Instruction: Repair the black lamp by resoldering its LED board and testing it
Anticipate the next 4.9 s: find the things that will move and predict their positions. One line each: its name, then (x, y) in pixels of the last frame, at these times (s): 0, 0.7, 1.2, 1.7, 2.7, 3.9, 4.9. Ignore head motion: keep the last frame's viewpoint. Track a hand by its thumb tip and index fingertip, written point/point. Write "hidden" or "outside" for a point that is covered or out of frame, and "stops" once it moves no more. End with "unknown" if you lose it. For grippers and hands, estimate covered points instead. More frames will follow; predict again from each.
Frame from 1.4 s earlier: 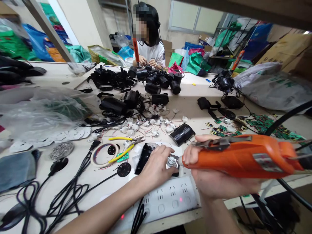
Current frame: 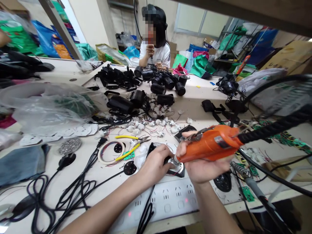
orange electric screwdriver: (210, 144) (197, 146) (190, 144) (191, 144) (231, 163) (236, 160) (216, 150)
left hand: (173, 166)/(174, 161) (166, 166)/(165, 168) (167, 166)/(168, 167) (167, 164)/(168, 166) (175, 165)/(175, 170) (167, 164)/(161, 170) (171, 159)/(177, 157)
right hand: (234, 152)/(190, 137) (218, 152)/(179, 139) (211, 149)/(175, 142) (212, 149)/(175, 138) (259, 173)/(209, 150) (265, 170)/(210, 148) (238, 154)/(202, 139)

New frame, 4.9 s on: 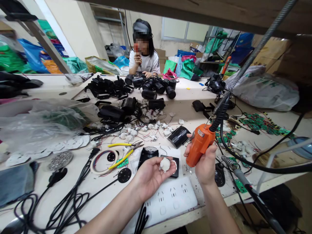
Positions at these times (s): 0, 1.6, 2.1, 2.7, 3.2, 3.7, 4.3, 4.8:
orange electric screwdriver: (200, 146) hidden hidden (221, 151) (224, 157) (220, 155) (225, 156) (219, 154)
small round motor: (165, 164) (164, 187) stops
small round motor: hidden hidden hidden hidden (153, 130) (156, 151) (168, 161) (171, 163)
left hand: (164, 160)/(169, 158) (156, 163)/(154, 169) unknown

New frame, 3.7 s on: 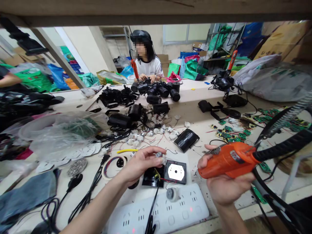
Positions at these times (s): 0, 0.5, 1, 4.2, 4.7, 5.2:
orange electric screwdriver: (228, 162) (234, 163) (226, 161) hidden hidden (254, 179)
small round motor: (160, 157) (175, 167) (177, 169) stops
left hand: (165, 161)/(166, 153) (176, 172)/(181, 165) (177, 172)/(186, 169) (173, 188)/(171, 187) (174, 190)/(171, 189) (172, 181)/(170, 171)
right hand: (255, 170)/(210, 149) (264, 176)/(216, 151) (253, 170)/(210, 150) unknown

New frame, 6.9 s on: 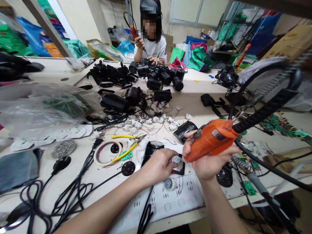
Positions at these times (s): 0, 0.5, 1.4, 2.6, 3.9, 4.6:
orange electric screwdriver: (211, 140) (233, 149) hidden (220, 133) (213, 146) (205, 137)
left hand: (175, 164)/(176, 166) (173, 160)/(177, 160) (169, 158)/(170, 153) (169, 164)/(173, 153) (174, 165)/(177, 163) (174, 165)/(178, 159)
right hand: (239, 142)/(189, 138) (294, 167)/(207, 136) unknown

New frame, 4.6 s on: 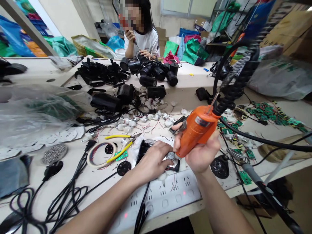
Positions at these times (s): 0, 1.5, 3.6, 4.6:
orange electric screwdriver: (196, 131) (197, 131) hidden (225, 144)
small round motor: (171, 156) (167, 156) (171, 156) (156, 159)
white LED board: (172, 161) (171, 161) (172, 159) (156, 159)
left hand: (171, 161)/(174, 155) (170, 161)/(171, 149) (172, 160)/(172, 156) (155, 159)/(157, 148)
right hand: (221, 127)/(179, 128) (247, 128)/(176, 136) unknown

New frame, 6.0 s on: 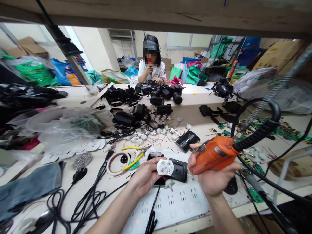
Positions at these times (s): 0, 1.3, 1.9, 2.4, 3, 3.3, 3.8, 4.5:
orange electric screwdriver: (214, 155) (219, 135) stops
small round motor: (165, 168) (179, 168) stops
white LED board: (165, 168) (178, 169) stops
grey soldering iron: (254, 185) (254, 185) (254, 185) (277, 206) (229, 212) (207, 215) (205, 212) (203, 215)
left hand: (162, 167)/(166, 159) (169, 163)/(170, 166) (175, 182)/(175, 175) (175, 177)/(173, 173) (173, 175)/(174, 176) (174, 176)/(174, 174) (174, 176)/(174, 172) (175, 175)/(175, 168)
right hand: (239, 159)/(195, 148) (181, 173)/(179, 163) (205, 187)/(204, 183) (251, 184)/(261, 174) unknown

